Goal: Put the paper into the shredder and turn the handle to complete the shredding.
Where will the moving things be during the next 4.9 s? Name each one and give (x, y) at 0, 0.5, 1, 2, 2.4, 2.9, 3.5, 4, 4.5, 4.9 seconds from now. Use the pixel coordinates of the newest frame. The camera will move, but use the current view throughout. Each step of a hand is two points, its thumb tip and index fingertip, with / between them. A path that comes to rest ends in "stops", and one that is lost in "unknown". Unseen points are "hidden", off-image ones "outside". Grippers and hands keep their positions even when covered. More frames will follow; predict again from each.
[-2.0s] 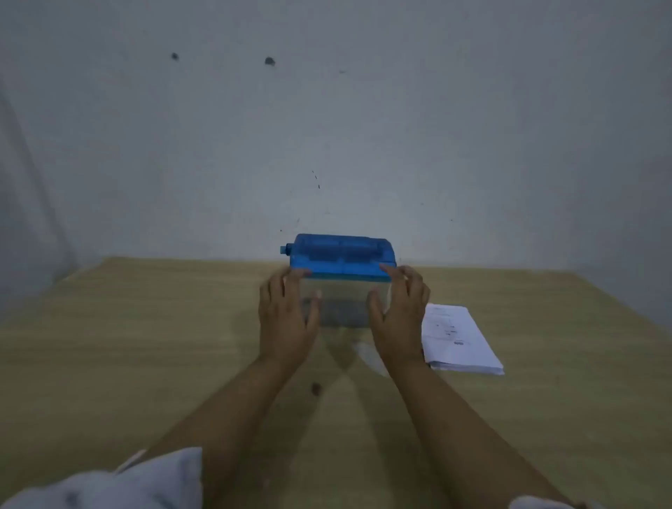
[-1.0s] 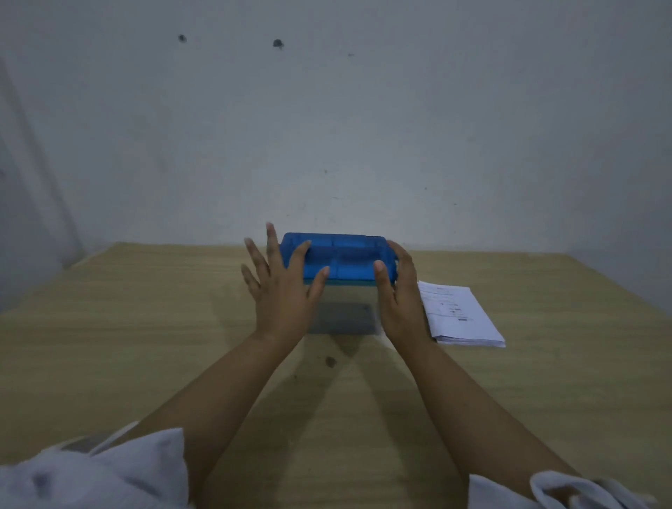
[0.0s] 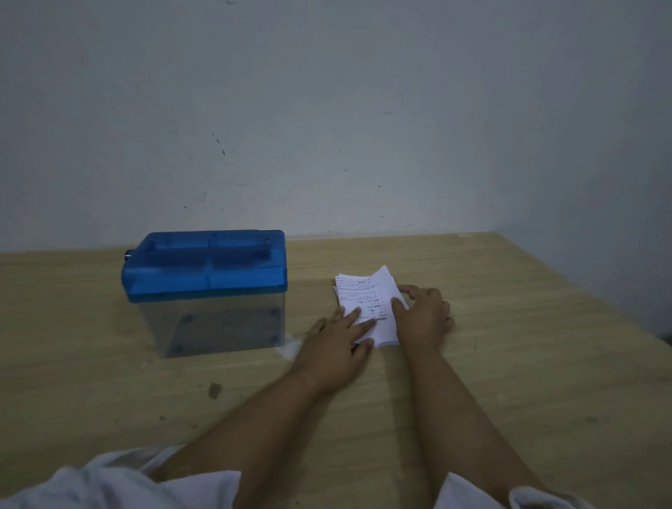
paper sheet with printed text and box: (370, 304) (376, 290) (270, 214) (209, 196) (212, 200) (211, 201) (205, 238) (207, 235) stops
left hand: (372, 333)/(375, 309) (366, 320)/(359, 284) (245, 215)/(233, 185) (171, 224)/(173, 208) (165, 230)/(163, 209) (170, 235)/(188, 213) (121, 225)/(118, 272) (170, 232)/(164, 240) (163, 231)/(136, 217) (142, 217)/(122, 214)
right hand: (398, 298)/(403, 287) (410, 284)/(406, 288) (319, 201)/(330, 186) (247, 207)/(249, 189) (250, 217)/(255, 202) (253, 228)/(260, 213) (169, 293)/(196, 228) (168, 291)/(195, 230) stops

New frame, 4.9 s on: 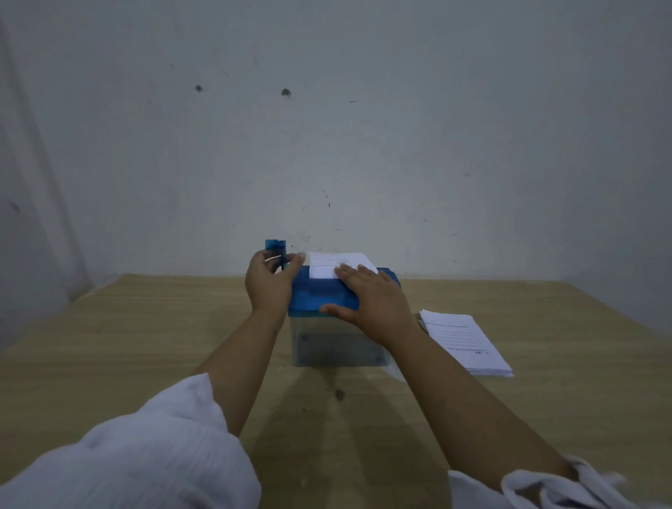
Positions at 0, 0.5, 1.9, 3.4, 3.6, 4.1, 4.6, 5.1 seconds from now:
paper sheet with printed text and box: (341, 265) (343, 249) (345, 251) (344, 254) stops
left hand: (300, 252)/(280, 250) (265, 253)/(272, 245) (277, 286)/(280, 281) (304, 257)/(292, 243) (278, 223)/(285, 245) (274, 300)/(270, 303) (283, 305)/(288, 310) (312, 259)/(301, 281)
right hand: (319, 304)/(335, 261) (309, 305)/(314, 272) (301, 304)/(312, 273) (301, 303)/(309, 265) (302, 303)/(310, 265) (302, 301)/(312, 267) (301, 299)/(313, 270) (302, 296)/(315, 269)

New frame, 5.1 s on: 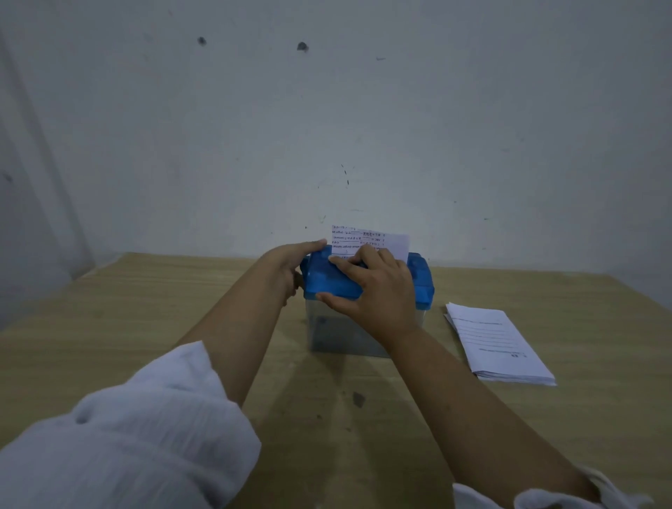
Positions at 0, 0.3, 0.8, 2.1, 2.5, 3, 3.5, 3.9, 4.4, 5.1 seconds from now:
paper sheet with printed text and box: (370, 244) (369, 245) (364, 247) hidden hidden hidden hidden (365, 313) stops
left hand: (330, 244)/(317, 269) (327, 246)/(325, 252) (316, 219)/(314, 224) (302, 262)/(317, 281) (326, 244)/(324, 261) (317, 231)/(313, 233) (331, 302)/(317, 271) (421, 389)/(405, 340) (495, 368)/(486, 337) (496, 375)/(490, 346)
right hand: (319, 288)/(334, 256) (320, 286)/(332, 255) (320, 286)/(331, 250) (321, 288)/(331, 250) (321, 287)/(331, 249) (322, 285)/(330, 247) (365, 284)/(367, 250) (484, 328)/(474, 321) (506, 339)/(529, 341) (524, 344)/(535, 322)

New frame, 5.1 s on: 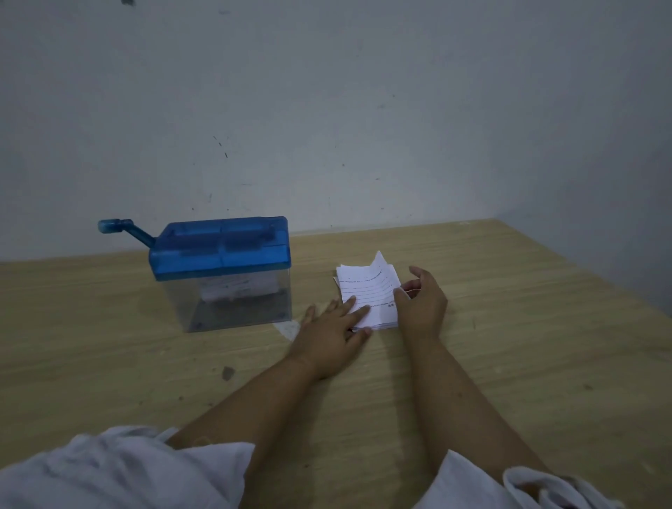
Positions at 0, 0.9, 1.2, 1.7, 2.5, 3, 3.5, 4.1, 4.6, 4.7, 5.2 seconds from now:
paper sheet with printed lines: (371, 292) (320, 234) (240, 205) (200, 166) (209, 179) (207, 183) (214, 187) (194, 185) (194, 187) (195, 188) (198, 193)
left hand: (369, 325)/(369, 299) (311, 258)/(290, 227) (214, 223)/(220, 212) (180, 206)/(185, 197) (148, 231)/(133, 225) (136, 276)/(112, 260) (168, 299)/(154, 283) (152, 234)/(146, 277) (171, 218)/(177, 253) (176, 222)/(167, 248) (182, 223)/(187, 234)
right hand: (399, 292)/(409, 270) (376, 238)/(368, 225) (292, 217)/(279, 206) (253, 185)/(244, 170) (250, 198)/(253, 207) (248, 207)/(252, 221) (249, 214)/(260, 209) (180, 278)/(193, 228) (173, 268)/(195, 236) stops

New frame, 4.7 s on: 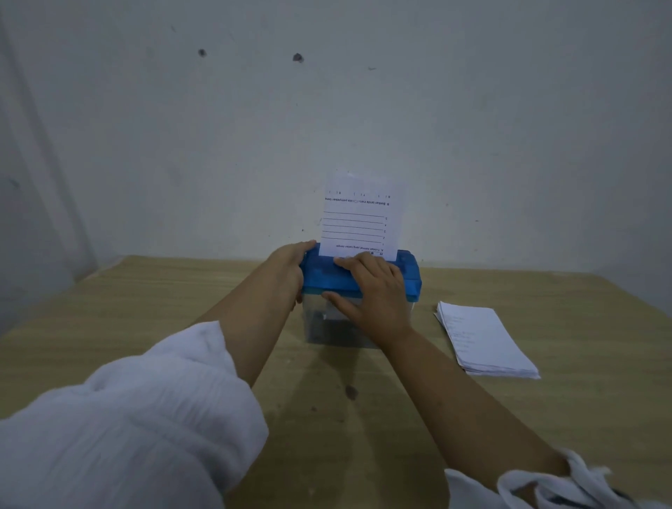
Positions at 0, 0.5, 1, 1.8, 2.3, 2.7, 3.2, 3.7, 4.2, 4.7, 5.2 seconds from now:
blue-lidded hand-crank paper shredder: (359, 295) (358, 295) (359, 296) (365, 307) stops
paper sheet with printed lines: (360, 221) (361, 226) (361, 229) (369, 238) (368, 238) (368, 238) (369, 239) (369, 241) (369, 241) (369, 246) (368, 250)
left hand: (321, 246)/(317, 269) (319, 247)/(320, 256) (317, 244)/(317, 240) (299, 229)/(297, 233) (304, 227)/(303, 230) (324, 250)/(317, 258) (322, 255)/(323, 250) (321, 246)/(304, 245) (300, 230)/(297, 222) (291, 291)/(286, 281) (296, 323)/(292, 309)
right hand: (325, 286)/(337, 260) (326, 287)/(338, 261) (327, 296)/(339, 258) (319, 306)/(330, 263) (318, 300)/(324, 257) (317, 302)/(325, 258) stops

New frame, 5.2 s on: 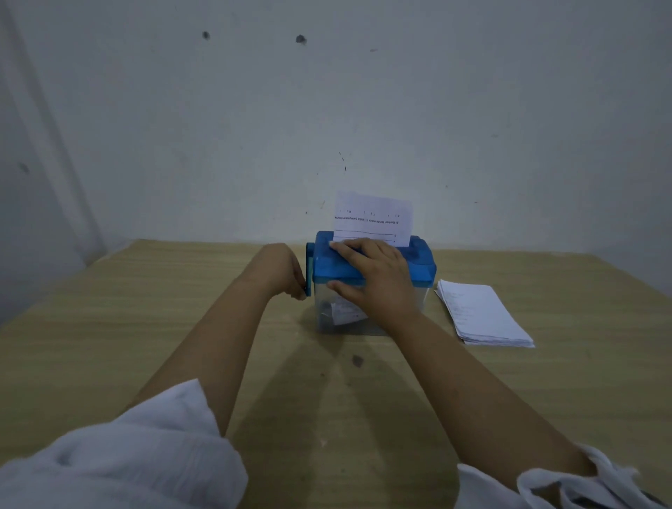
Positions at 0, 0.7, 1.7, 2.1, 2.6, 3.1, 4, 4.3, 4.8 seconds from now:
left hand: (304, 296)/(300, 284) (301, 254)/(290, 258) (334, 233)/(333, 240) (334, 231)/(330, 230) (328, 225)/(317, 211) (308, 200)/(306, 205) (306, 287)/(300, 274) (304, 265)/(304, 266) (328, 220)/(327, 249)

